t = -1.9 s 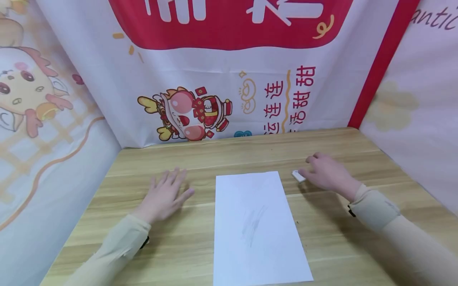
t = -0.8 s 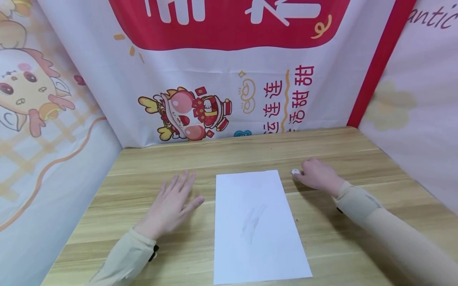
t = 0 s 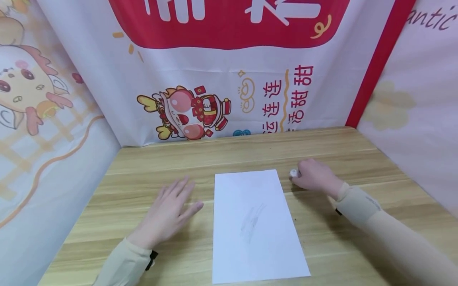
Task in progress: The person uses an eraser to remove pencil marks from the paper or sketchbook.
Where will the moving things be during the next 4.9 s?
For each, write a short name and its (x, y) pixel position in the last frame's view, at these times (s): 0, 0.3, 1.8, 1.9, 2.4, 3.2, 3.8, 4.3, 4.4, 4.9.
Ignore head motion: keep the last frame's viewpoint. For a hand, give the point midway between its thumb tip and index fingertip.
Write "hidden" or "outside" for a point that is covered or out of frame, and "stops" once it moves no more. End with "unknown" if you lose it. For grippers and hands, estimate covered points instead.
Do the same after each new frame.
small white eraser: (294, 173) (296, 175) (283, 195) (283, 195) (275, 199) (276, 202) (273, 204) (273, 206) stops
white paper sheet with pencil marks: (254, 223) (254, 223) (254, 223) (254, 223) (254, 223) (254, 223) (254, 227) (255, 232) stops
right hand: (295, 179) (296, 179) (282, 198) (282, 199) (276, 202) (278, 203) (274, 206) (275, 208) stops

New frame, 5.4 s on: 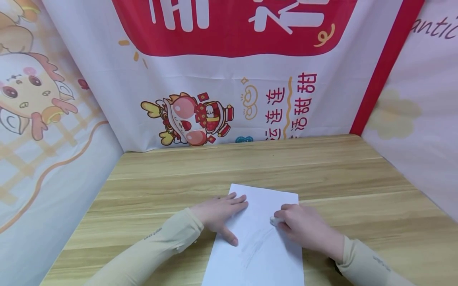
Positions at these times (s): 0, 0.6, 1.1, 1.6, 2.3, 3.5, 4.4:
small white eraser: (275, 221) (275, 226) (275, 230) stops
right hand: (277, 223) (284, 226) (285, 229) (283, 230) (284, 233) (283, 230) (283, 229)

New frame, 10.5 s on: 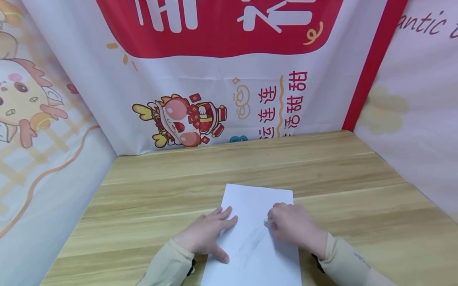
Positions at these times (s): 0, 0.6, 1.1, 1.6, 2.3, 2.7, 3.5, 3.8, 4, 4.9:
small white eraser: (268, 222) (266, 222) (265, 227) (268, 222) (264, 229) (265, 232) (263, 232) (262, 234) (262, 231) (260, 229)
right hand: (275, 226) (274, 226) (275, 227) (277, 226) (271, 229) (270, 232) (267, 233) (268, 233) (268, 233) (266, 230)

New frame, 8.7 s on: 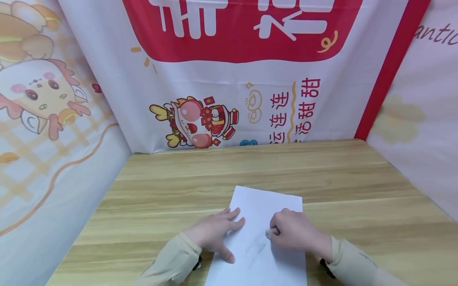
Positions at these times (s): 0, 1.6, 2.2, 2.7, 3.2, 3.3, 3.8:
small white eraser: (270, 233) (273, 231) (271, 229) (270, 223) (270, 219) (269, 223) (268, 229)

